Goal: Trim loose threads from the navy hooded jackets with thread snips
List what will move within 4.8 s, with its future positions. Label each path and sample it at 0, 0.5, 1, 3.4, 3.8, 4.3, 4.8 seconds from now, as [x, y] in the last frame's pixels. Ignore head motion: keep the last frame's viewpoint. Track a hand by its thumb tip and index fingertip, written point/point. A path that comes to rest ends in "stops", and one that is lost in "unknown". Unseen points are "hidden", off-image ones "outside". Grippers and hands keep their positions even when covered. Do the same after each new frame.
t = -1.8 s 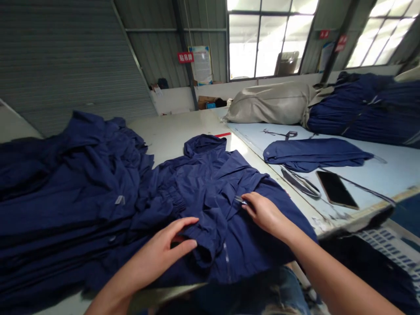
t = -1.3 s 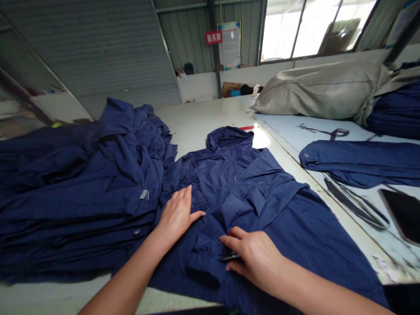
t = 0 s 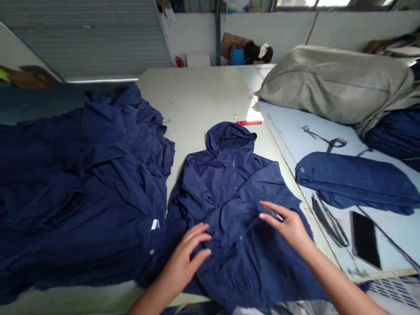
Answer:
navy hooded jacket: [233, 214] [237, 217] [234, 212] hidden hidden [20, 199] [54, 204]
thread snips: [276, 215] [305, 208] [302, 188] hidden hidden hidden hidden
left hand: [207, 254]/[207, 243] [194, 215]/[169, 211] [194, 219]/[179, 214] unknown
right hand: [263, 214]/[264, 203] [292, 205]/[299, 208] [299, 188]/[302, 185] unknown

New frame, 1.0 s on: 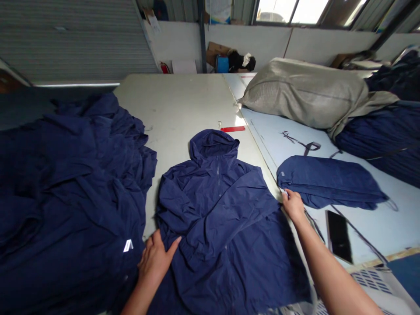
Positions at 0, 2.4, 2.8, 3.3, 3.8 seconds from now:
navy hooded jacket: [220, 223] hidden hidden outside [3, 237]

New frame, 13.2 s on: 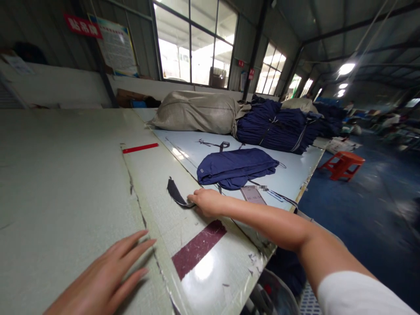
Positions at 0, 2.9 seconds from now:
navy hooded jacket: [236, 166] [85, 299]

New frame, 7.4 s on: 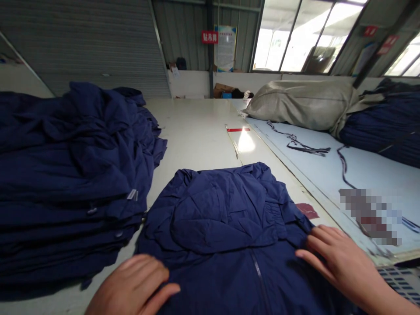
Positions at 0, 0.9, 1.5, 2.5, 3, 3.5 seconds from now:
navy hooded jacket: [230, 236] [235, 225] [233, 207] [242, 229] [237, 232] [242, 227]
right hand: [294, 253]/[302, 252] [259, 172]/[267, 177] [236, 158]/[241, 157] [263, 186]/[258, 180] [232, 207]/[228, 203] [308, 161]/[316, 142]

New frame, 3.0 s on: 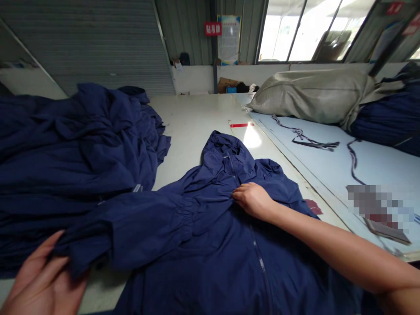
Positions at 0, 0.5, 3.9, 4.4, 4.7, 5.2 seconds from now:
navy hooded jacket: [236, 227] [242, 219] [242, 219] [242, 219] [242, 219] [243, 225]
thread snips: [402, 212] [402, 212] hidden hidden hidden [344, 161]
long dark fabric strap: [354, 163] [354, 163] hidden hidden outside outside
right hand: [232, 203]/[229, 199] [310, 157]/[320, 137] unknown

